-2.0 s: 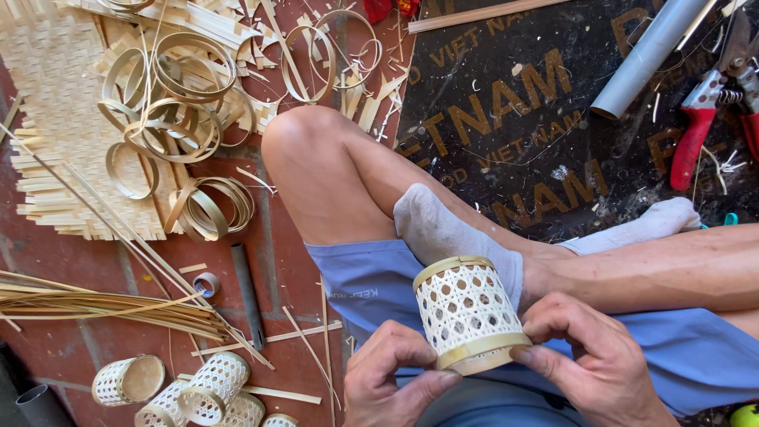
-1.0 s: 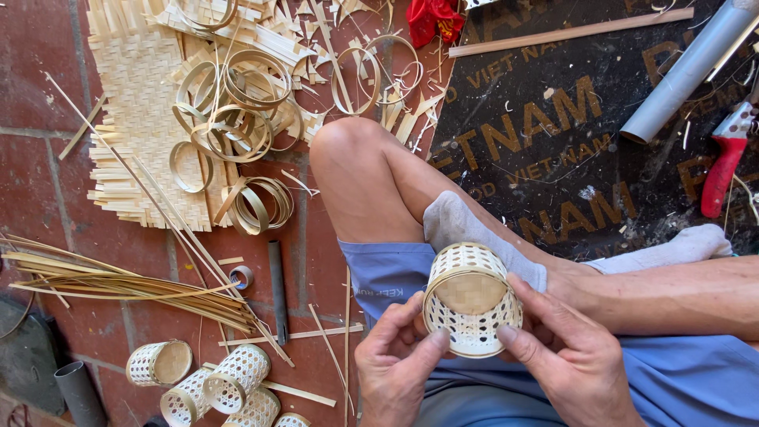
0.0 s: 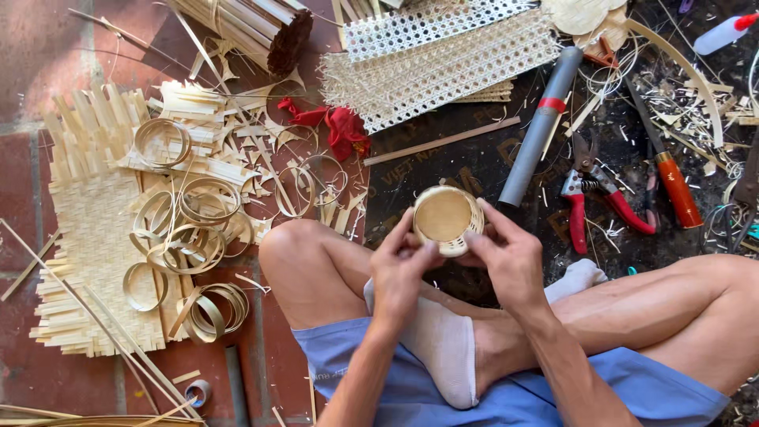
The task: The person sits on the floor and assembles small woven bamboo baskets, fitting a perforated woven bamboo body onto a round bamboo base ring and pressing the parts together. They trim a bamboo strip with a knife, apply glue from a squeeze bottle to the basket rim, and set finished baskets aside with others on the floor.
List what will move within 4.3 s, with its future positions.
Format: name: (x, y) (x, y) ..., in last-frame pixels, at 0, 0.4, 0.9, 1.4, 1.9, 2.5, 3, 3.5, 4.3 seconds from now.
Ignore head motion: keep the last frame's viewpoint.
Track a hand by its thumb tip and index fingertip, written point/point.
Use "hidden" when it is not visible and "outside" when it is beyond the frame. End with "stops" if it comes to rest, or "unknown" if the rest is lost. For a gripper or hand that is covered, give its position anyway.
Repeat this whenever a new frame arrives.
small woven bamboo basket: (447, 221) (455, 217) (466, 215) (461, 212) (459, 210) (434, 198) stops
long flexible bamboo strip: (213, 71) (213, 71) (213, 71) (213, 71) (213, 71) (213, 71) outside (150, 16) (485, 169)
knife with red-orange handle: (666, 166) (666, 166) (666, 166) (666, 166) (666, 166) (666, 166) (636, 155) (607, 145) (607, 159)
left hand: (432, 245)/(412, 209) (443, 228)/(424, 201) (443, 204)/(442, 196) (438, 203)/(439, 195) (444, 197)/(445, 192) (414, 177)/(422, 174) (253, 128)/(260, 146) (205, 100)/(210, 100) (331, 191)/(331, 199)
right hand: (470, 237)/(476, 205) (472, 223)/(479, 199) (490, 202)/(490, 197) (487, 198)/(485, 191) (491, 194)/(489, 187) (562, 91)/(571, 95) (537, 109)/(539, 117) (607, 146)/(611, 146) (576, 147)/(551, 158)

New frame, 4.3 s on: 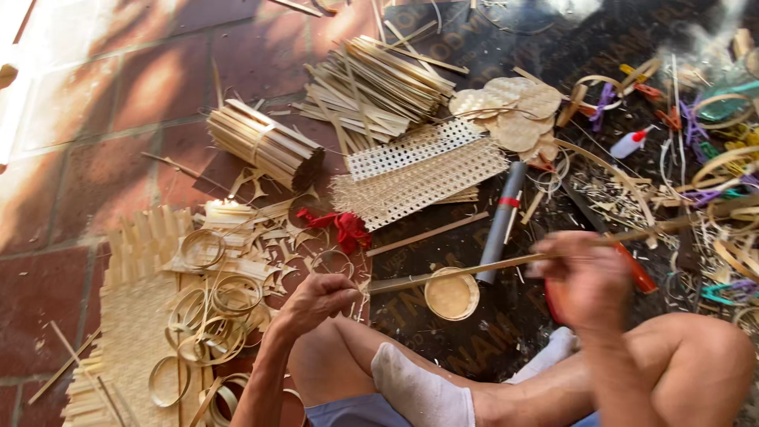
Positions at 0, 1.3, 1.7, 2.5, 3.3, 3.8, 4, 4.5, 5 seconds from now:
gray pipe with red tape band: (502, 222) (514, 304) (473, 348) (433, 373) outside (432, 367) (447, 385) (446, 395) (425, 367)
long flexible bamboo strip: (498, 266) (649, 335) (599, 382) (503, 293) (465, 256) (479, 310) (476, 322) (476, 364) (447, 305)
left hand: (357, 288)/(356, 296) (532, 303)/(534, 263) (450, 329)/(493, 332) (405, 357)/(438, 354) outside/(475, 401) (420, 347)/(454, 327) (455, 387)/(472, 350) (440, 397)/(466, 355) (421, 344)/(422, 302)
right hand: (575, 241)/(555, 251) outside outside/(749, 320) (501, 227)/(481, 224) (458, 280)/(438, 285) (512, 277)/(496, 267) (450, 288)/(437, 289) (469, 284)/(449, 284) (515, 323)/(500, 310)

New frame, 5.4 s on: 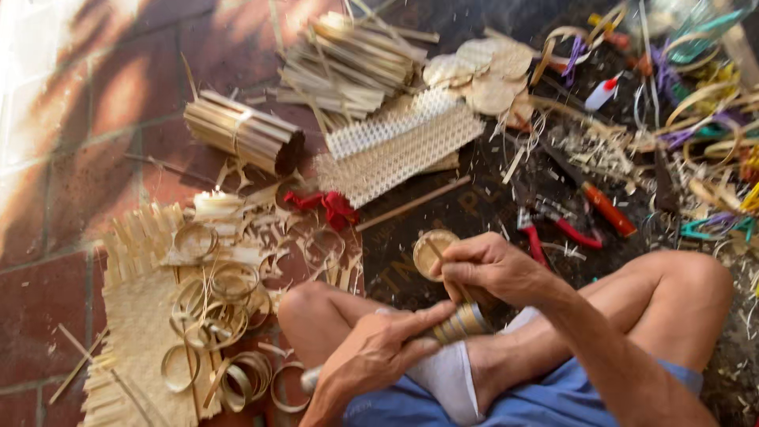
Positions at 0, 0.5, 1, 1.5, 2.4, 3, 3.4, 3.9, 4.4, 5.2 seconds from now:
gray pipe with red tape band: (409, 344) (399, 301) (435, 361) (487, 342) (269, 309) (235, 377) (257, 332) (277, 243) (311, 261) (311, 261)
long flexible bamboo strip: (453, 320) (410, 266) (446, 322) (474, 304) (262, 261) (235, 239) (227, 243) (293, 187) (440, 207) (434, 310)
knife with red-orange handle: (591, 192) (591, 192) (591, 192) (591, 192) (591, 192) (591, 192) (591, 192) (591, 192) (591, 192) (496, 331)
thin dark bamboo sliver: (172, 168) (172, 168) (172, 168) (172, 168) (172, 168) (184, 142) (161, 135) stops
left hand: (434, 343)/(445, 297) (407, 305)/(393, 261) (413, 329)/(456, 331) (455, 310)/(475, 302) (201, 281)/(215, 264) (173, 367)/(196, 337) (175, 324)/(198, 298) (252, 246)/(235, 230) (372, 299)/(369, 275) (415, 353)/(420, 323)
right hand: (447, 272)/(437, 274) (459, 274)/(443, 267) (478, 312)/(455, 276) (467, 276)/(464, 249) (286, 167)/(285, 165) (241, 193)/(245, 197) (248, 286)/(245, 277) (341, 265)/(336, 270) (518, 182)/(527, 172) (496, 280)/(472, 272)

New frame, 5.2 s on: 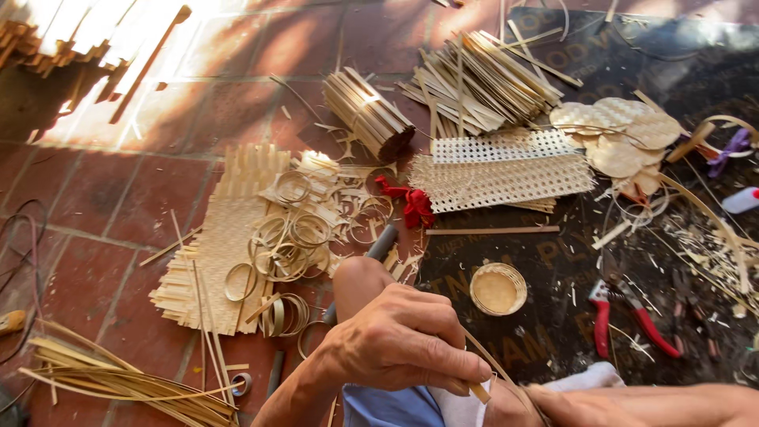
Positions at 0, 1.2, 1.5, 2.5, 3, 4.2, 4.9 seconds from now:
long flexible bamboo strip: (489, 359) (514, 426) (510, 396) (489, 355) (525, 309) (592, 264) (497, 240)
knife with red-orange handle: (534, 409) hidden hidden (536, 404) (540, 347) (492, 326) (607, 237)
left hand: (465, 394)/(484, 369) outside/(508, 406) (475, 373)/(483, 346) (471, 305)/(469, 291) (465, 258)/(460, 242) (430, 217)/(429, 210) (324, 175)/(328, 181)
right hand: (562, 359)/(536, 339) (529, 412)/outside unknown

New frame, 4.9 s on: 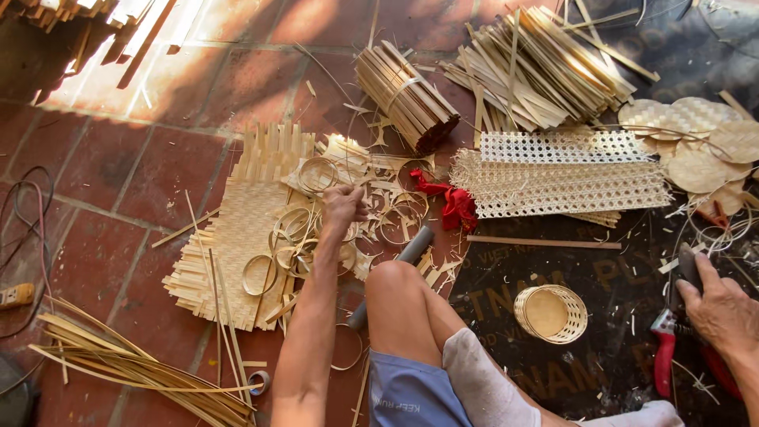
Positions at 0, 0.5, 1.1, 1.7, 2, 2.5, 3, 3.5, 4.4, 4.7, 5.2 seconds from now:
small woven bamboo basket: (550, 313) (550, 313) (550, 313) (550, 313) (550, 313) (575, 370) (575, 372) (574, 381) (572, 400) (568, 405) (561, 397)
long flexible bamboo strip: (620, 308) (541, 278) (727, 426) (642, 399) (616, 391) (564, 341) (563, 345) (558, 352) (559, 363) (565, 367) (640, 320)
knife with red-orange handle: (693, 273) (717, 350) stops
left hand: (367, 179)/(370, 185) (494, 248)/(496, 249) outside/(700, 414) (549, 295)/(549, 289) (552, 329)/(554, 325) (551, 341)/(552, 338) (552, 344)/(552, 343) (553, 353)/(553, 351) (552, 365)/(549, 366) (561, 369)/(553, 370) (536, 374)/(534, 374)
right hand: (663, 264)/(692, 236) (617, 324)/(611, 307) outside outside (637, 412)/(623, 393) (580, 351)/(575, 344) (577, 356)/(573, 350) (566, 357)/(562, 353) (572, 365)/(571, 363) (571, 366)/(572, 364) (540, 367)/(536, 365)

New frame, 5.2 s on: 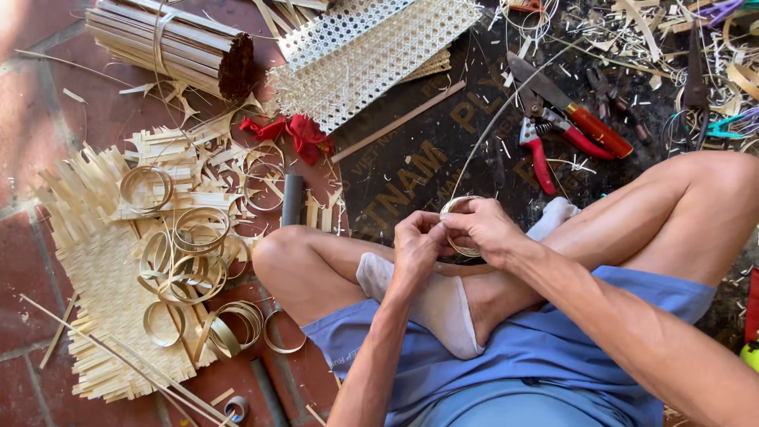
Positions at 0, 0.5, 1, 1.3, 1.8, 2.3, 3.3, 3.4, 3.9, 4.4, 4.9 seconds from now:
long flexible bamboo strip: (498, 116) (530, 101) (547, 89) (541, 88) (615, 126) (463, 196) (514, 147) (549, 114) (549, 120) (588, 168) (627, 244)
left hand: (446, 220)/(446, 221) (442, 222)/(446, 221) (446, 219)/(449, 219) (448, 216)/(449, 216) (448, 219)/(449, 218) (459, 204)/(457, 207) (445, 224)/(442, 224) (443, 225)/(441, 224) (441, 227)/(438, 225) (443, 224)/(439, 224) (457, 207)/(450, 212)
right hand: (443, 213)/(441, 213) (437, 211)/(438, 210) (442, 206)/(441, 204) (454, 203)/(451, 199) (473, 186)/(486, 184) (473, 194)/(476, 193) (444, 215)/(441, 217) (441, 214)/(439, 216) (441, 217)/(440, 218) (463, 193)/(473, 192) (464, 196)/(466, 189)

